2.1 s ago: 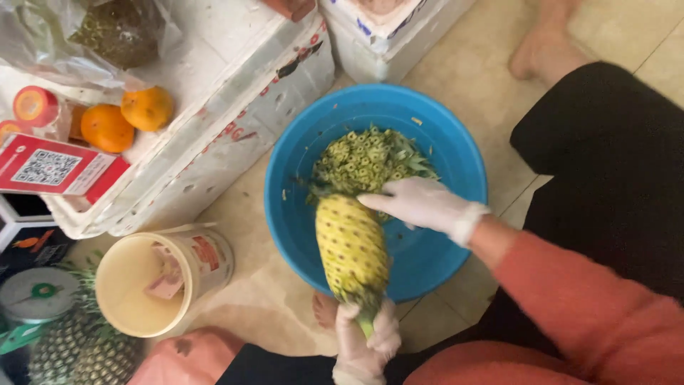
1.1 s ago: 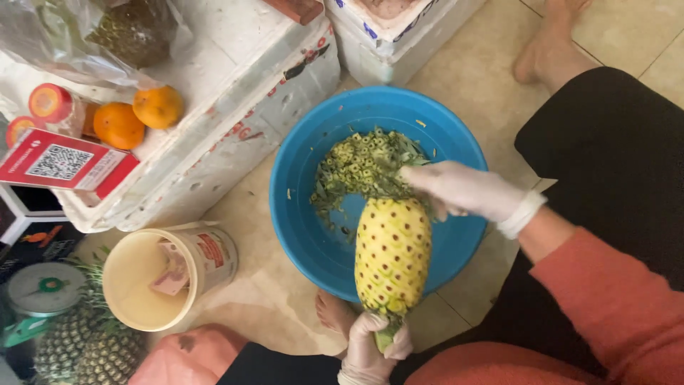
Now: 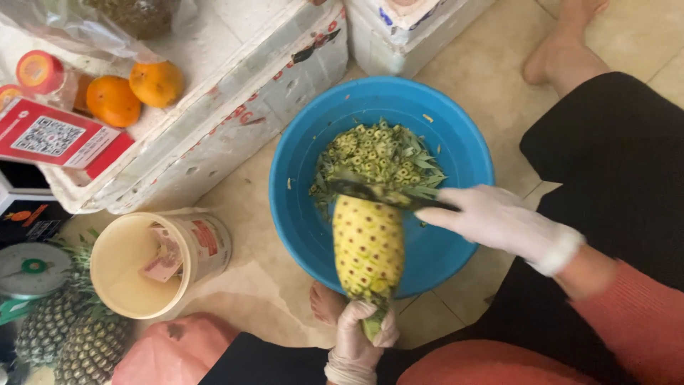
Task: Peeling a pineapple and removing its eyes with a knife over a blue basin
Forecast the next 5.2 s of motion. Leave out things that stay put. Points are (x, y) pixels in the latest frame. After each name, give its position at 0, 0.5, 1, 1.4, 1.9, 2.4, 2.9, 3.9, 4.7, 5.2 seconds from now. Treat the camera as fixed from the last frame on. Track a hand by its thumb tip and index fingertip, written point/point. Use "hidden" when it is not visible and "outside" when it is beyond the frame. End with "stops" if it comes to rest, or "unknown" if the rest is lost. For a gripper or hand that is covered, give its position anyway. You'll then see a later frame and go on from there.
peeled yellow pineapple: (369, 246) (402, 248) (373, 244) (384, 244) (392, 250) (380, 244) (389, 247) (393, 244) (397, 243) (389, 241)
black-bladed knife with wooden handle: (404, 199) (416, 168) (437, 222) (416, 173) (401, 181) (445, 229) (432, 197) (436, 211) (407, 169) (418, 218)
left hand: (369, 305)/(389, 299) (389, 313)/(400, 289) (372, 304)/(385, 309) (381, 309)/(384, 273) (387, 311)/(383, 269) (383, 304)/(374, 265) (391, 309)/(373, 264) (404, 301)/(367, 255) (398, 299)/(354, 252) (388, 296)/(336, 252)
right hand: (427, 216)/(441, 218) (402, 158)/(408, 181) (457, 244)/(475, 237) (435, 186)/(443, 211) (409, 197)/(430, 204) (461, 247)/(482, 238) (459, 206)/(474, 227) (445, 227)/(474, 231) (401, 171)/(424, 198) (431, 188)/(420, 231)

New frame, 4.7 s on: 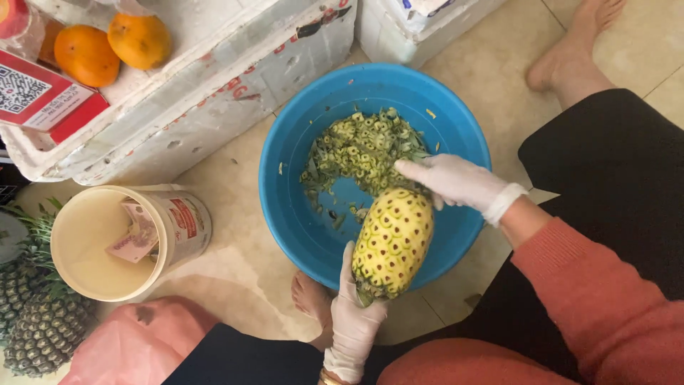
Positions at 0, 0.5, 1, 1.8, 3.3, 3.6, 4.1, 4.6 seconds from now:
peeled yellow pineapple: (392, 242) (385, 239) (386, 240) (334, 208) (333, 205) (326, 204) (335, 204) (345, 215)
black-bladed knife with wooden handle: (411, 167) (416, 219) (406, 201) (425, 249) (372, 211) (390, 219) (390, 203) (423, 223)
left hand: (387, 299)/(346, 247) (379, 296)/(329, 246) (336, 325)/(350, 268) (346, 251)/(351, 254) (348, 252)/(339, 239) (344, 253)/(340, 245) (345, 257)/(349, 250) (349, 261)/(356, 261)
right hand: (406, 168)/(425, 198) (433, 189)/(417, 232) (410, 174)/(386, 224) (437, 283)/(467, 255) (379, 235)/(415, 216) (392, 243)/(430, 231) (396, 226)/(428, 230) (428, 202)/(424, 250)

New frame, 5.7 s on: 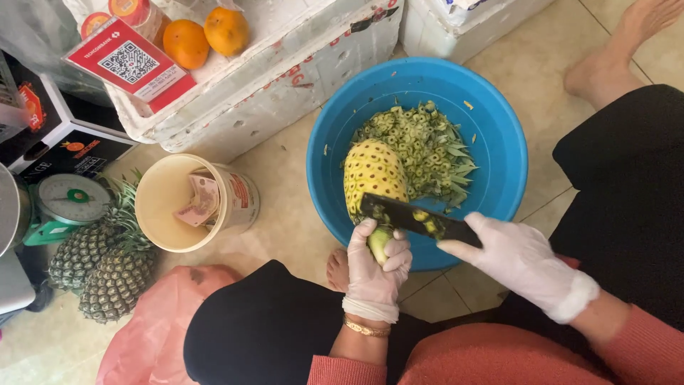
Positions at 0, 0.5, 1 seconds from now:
black-bladed knife with wooden handle: (433, 224) (439, 220) (432, 204)
right hand: (441, 236)/(471, 237) (451, 241)/(482, 236) (442, 216)/(470, 212)

